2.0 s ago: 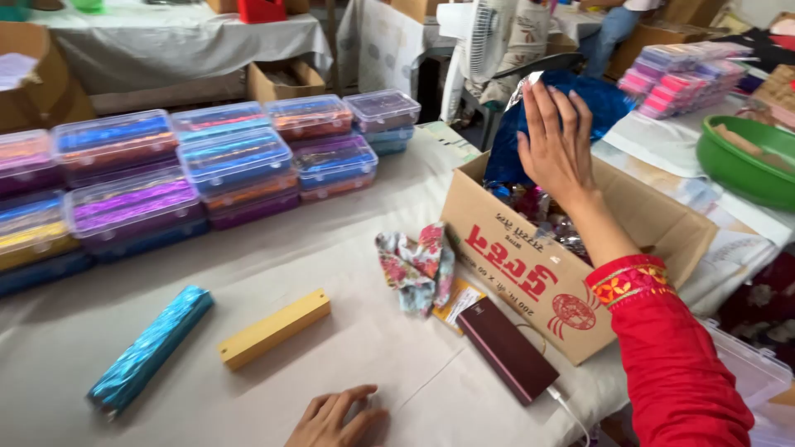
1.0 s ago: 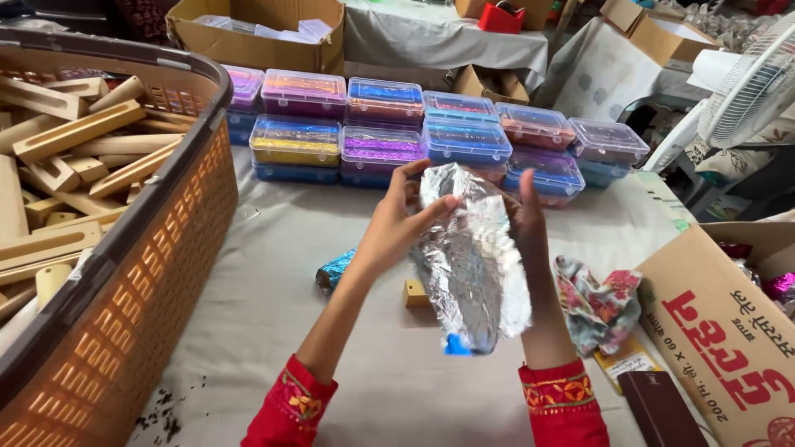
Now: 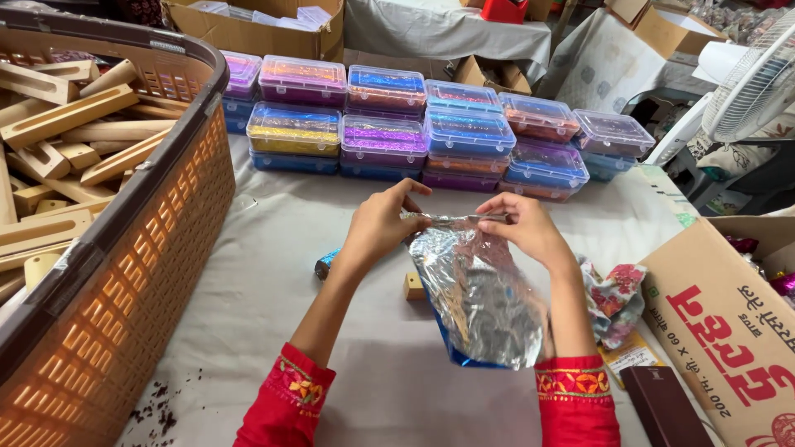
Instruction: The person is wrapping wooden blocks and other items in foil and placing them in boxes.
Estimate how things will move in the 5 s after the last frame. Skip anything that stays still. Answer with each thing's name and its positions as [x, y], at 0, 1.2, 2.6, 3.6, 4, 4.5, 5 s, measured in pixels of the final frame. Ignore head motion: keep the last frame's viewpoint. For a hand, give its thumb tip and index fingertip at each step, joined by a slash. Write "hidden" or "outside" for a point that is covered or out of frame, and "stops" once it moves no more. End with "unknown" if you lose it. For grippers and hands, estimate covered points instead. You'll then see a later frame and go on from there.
dark blue and silver foil sheet: [478, 292] [418, 274] [421, 292] [441, 273] [434, 272] [449, 289] [449, 281]
wooden block with small hole: [415, 286] [489, 287] [414, 300] [445, 297] [425, 296] [424, 313] [440, 314]
left hand: [427, 223]/[425, 193] [374, 218]/[383, 223] [399, 228]/[413, 222] [417, 307]/[403, 300] [414, 349]/[414, 329] [413, 341]/[403, 326] [413, 340]/[410, 299]
right hand: [480, 224]/[479, 210] [483, 292]/[467, 274] [454, 315]/[443, 288] [455, 316]/[450, 293] [455, 309]/[448, 292] [450, 324]/[451, 315] [447, 329]/[435, 295]

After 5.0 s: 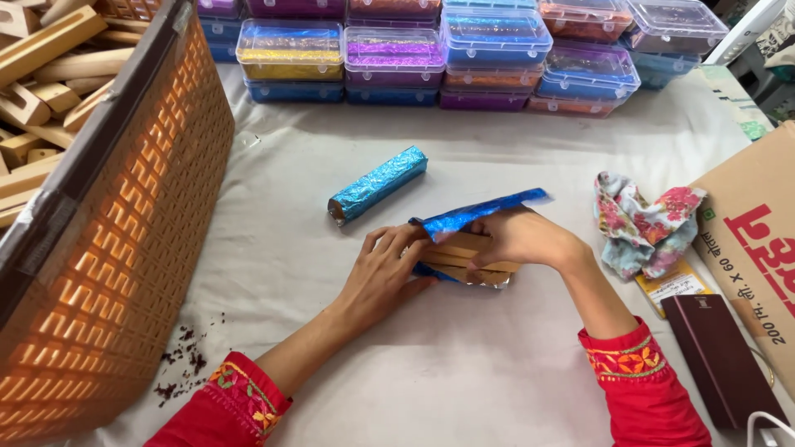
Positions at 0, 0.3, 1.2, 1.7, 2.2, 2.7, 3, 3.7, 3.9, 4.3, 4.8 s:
dark blue and silver foil sheet: [472, 219] [475, 226] [462, 224] [462, 223] [466, 214] [455, 235] [454, 236] [458, 244] [450, 245] [443, 244] [446, 239]
wooden block with small hole: [462, 255] [465, 259] [459, 257] [447, 251] [437, 248] [472, 237] hidden hidden hidden hidden hidden
left hand: [433, 282]/[429, 239] [430, 274]/[427, 245] [431, 281]/[421, 237] [428, 280]/[413, 229] [422, 266]/[421, 237] [428, 262]/[406, 255] [420, 248]/[407, 243] [420, 257]/[414, 248] [422, 257]/[419, 243] [423, 257]/[412, 246] [425, 265]/[422, 243]
right hand: [470, 270]/[457, 234] [472, 269]/[455, 247] [470, 249]/[467, 237] [464, 268]/[469, 243] [463, 280]/[456, 239] [492, 255]/[480, 232] [490, 242]/[484, 228] [494, 249]/[472, 231] [466, 257]/[453, 240] [463, 277]/[446, 248] [464, 261]/[461, 238]

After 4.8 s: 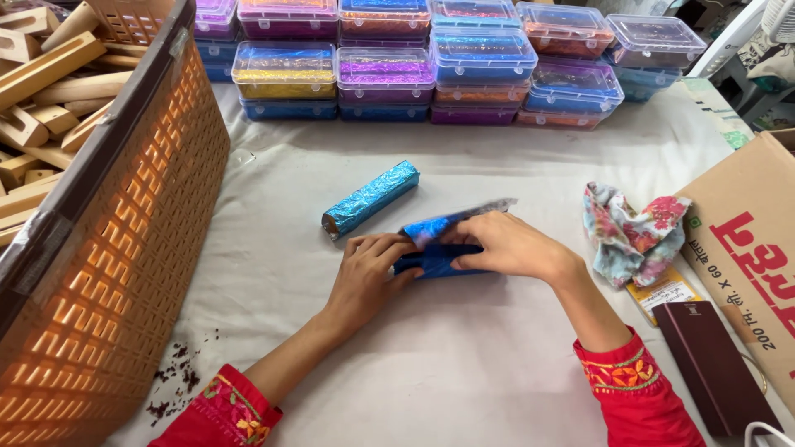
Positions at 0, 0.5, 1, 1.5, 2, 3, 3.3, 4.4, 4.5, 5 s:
left hand: [420, 272]/[416, 250] [424, 285]/[414, 247] [423, 282]/[404, 250] [423, 277]/[396, 252] [420, 268]/[402, 223] [408, 256]/[400, 247] [404, 249]/[397, 247] [410, 258]/[409, 256] [409, 258]/[409, 255] [395, 245]/[392, 235]
right hand: [459, 267]/[455, 245] [462, 272]/[464, 246] [490, 274]/[475, 241] [488, 268]/[483, 231] [491, 267]/[483, 239] [478, 251]/[472, 235] [470, 259]/[463, 229] [473, 255]/[469, 232] stops

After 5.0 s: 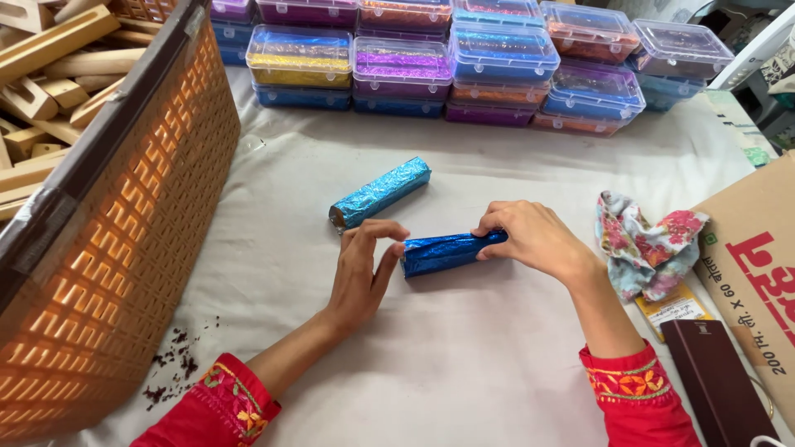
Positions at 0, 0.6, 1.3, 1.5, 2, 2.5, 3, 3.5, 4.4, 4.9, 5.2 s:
dark blue and silver foil sheet: [450, 252] [451, 255] [420, 216] [410, 209] stops
floral cloth rag: [648, 247] [648, 247] [648, 247] [648, 247] [648, 247] [648, 247] [648, 247] [648, 247] [610, 235] [525, 231] [518, 236]
left hand: [404, 246]/[401, 236] [421, 260]/[400, 206] [399, 248]/[366, 215] [392, 239]/[363, 204] [391, 240]/[359, 200] [423, 320]/[423, 237] [421, 328]/[423, 235] [425, 290]/[418, 229] [421, 289]/[413, 238] [367, 368]/[405, 359] [64, 162]/outside
right hand: [481, 257]/[480, 236] [480, 252]/[479, 242] [476, 218]/[471, 197] [483, 209]/[480, 190] [488, 211]/[484, 193] [435, 257]/[437, 240] [437, 243]/[440, 239] [577, 223]/[581, 221] [603, 217]/[606, 203] [474, 234]/[473, 232] [469, 238]/[472, 236]

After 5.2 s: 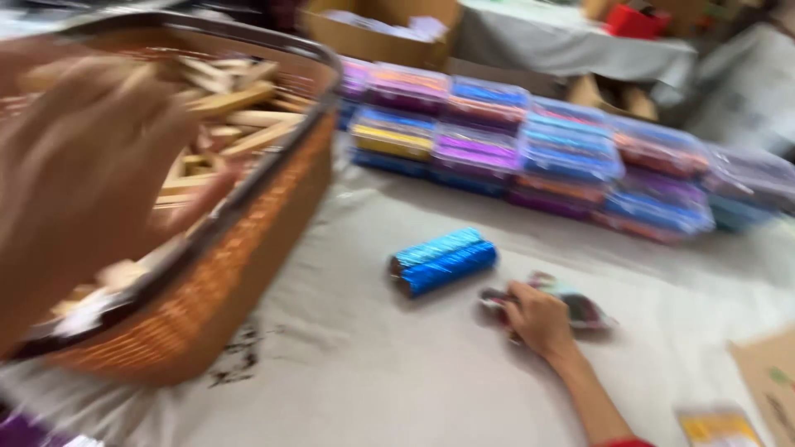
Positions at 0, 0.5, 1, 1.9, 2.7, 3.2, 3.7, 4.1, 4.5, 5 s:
blue-handled scissors: hidden hidden hidden [226, 201] [216, 151] [207, 111] [121, 160] [49, 201] stops
slotted wooden piece: hidden hidden hidden [233, 89] [207, 68] [188, 52] [104, 18] [110, 27] [116, 35] [123, 46]
left hand: [229, 186]/[190, 132] [248, 242]/[259, 184] [236, 188]/[226, 180] [227, 122]/[211, 128] [280, 189]/[264, 204] [198, 104]/[185, 98] [107, 64]/[84, 63] [231, 203]/[193, 188] [217, 194]/[182, 165] [151, 100]/[130, 108]

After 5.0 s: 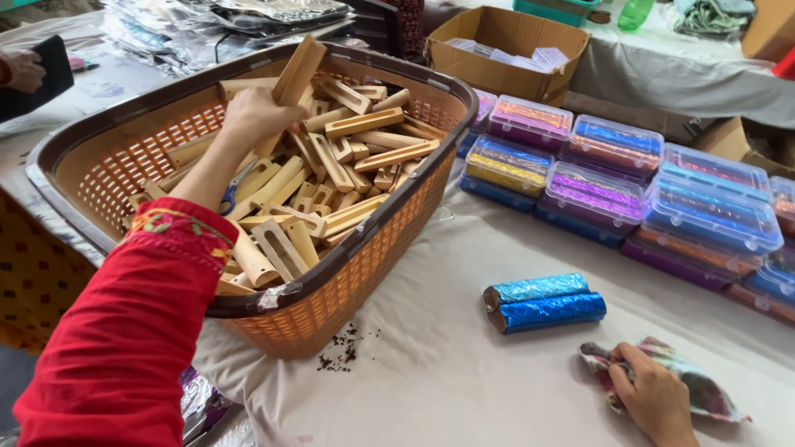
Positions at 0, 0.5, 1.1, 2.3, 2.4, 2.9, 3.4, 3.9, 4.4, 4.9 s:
floral cloth rag: [665, 377] [655, 368] [655, 366] [668, 363] [666, 359] [718, 383] [712, 371] [711, 379] [729, 380] [668, 425]
slotted wooden piece: [293, 72] [242, 147] [249, 160] [524, 184] [585, 250] [648, 420] [610, 385] [603, 385] [629, 399] [606, 397]
slotted wooden piece: [306, 77] [248, 156] [253, 170] [526, 194] [583, 258] [606, 310] [629, 361] [618, 359] stops
left hand: [305, 117]/[288, 121] [238, 180]/[222, 179] [235, 182]/[224, 167] [525, 217]/[489, 192] [574, 286]/[545, 252] [635, 431]/[630, 397] [625, 359]/[630, 330] [551, 379]/[561, 369] [593, 397]/[585, 375] [581, 415]/[572, 383]
right hand: [615, 366]/[615, 361] [611, 365]/[612, 364] [604, 354]/[605, 350] [608, 346]/[608, 343] [612, 344]/[611, 342] [727, 363]/[732, 362] [724, 361]/[737, 356] [722, 361]/[722, 351] [743, 384]/[734, 357] [661, 417]/[650, 386]

